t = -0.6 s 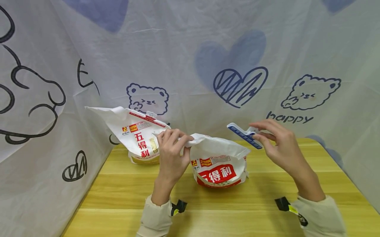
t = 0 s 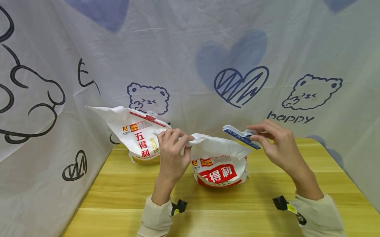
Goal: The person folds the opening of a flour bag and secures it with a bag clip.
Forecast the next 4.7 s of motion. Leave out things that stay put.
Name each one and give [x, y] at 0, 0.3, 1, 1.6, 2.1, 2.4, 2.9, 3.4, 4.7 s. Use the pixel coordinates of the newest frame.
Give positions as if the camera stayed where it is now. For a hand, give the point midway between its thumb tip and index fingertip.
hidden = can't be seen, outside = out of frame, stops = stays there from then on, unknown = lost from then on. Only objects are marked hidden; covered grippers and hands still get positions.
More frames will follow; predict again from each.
blue and white bag clip: [242, 136] [243, 138] [239, 139] [237, 141] [233, 142] [232, 142] [229, 142] [227, 144] [223, 145]
right hand: [246, 134] [246, 134] [244, 135] [241, 136] [237, 136] [235, 136] [233, 137] [230, 139] [227, 141]

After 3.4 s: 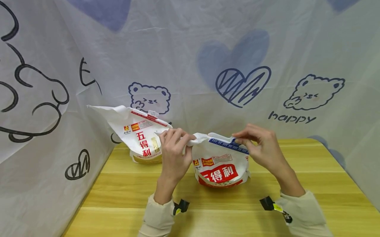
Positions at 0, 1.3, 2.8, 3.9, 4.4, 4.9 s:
left hand: [191, 139] [190, 139] [192, 138] [209, 171] [212, 177] [212, 174]
right hand: [232, 139] [228, 141] [232, 141] [236, 165] [233, 176] [232, 176]

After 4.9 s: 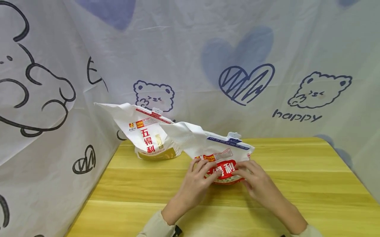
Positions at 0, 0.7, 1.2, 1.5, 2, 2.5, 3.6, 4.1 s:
white flour bag with red label: [217, 154] [217, 153] [215, 146] [214, 142] [212, 135] [211, 131] [210, 127] [210, 127]
left hand: [214, 171] [212, 169] [211, 162] [209, 157] [207, 149] [208, 145] [207, 140] [208, 140]
right hand: [234, 173] [233, 169] [230, 161] [228, 157] [225, 150] [224, 145] [223, 141] [224, 141]

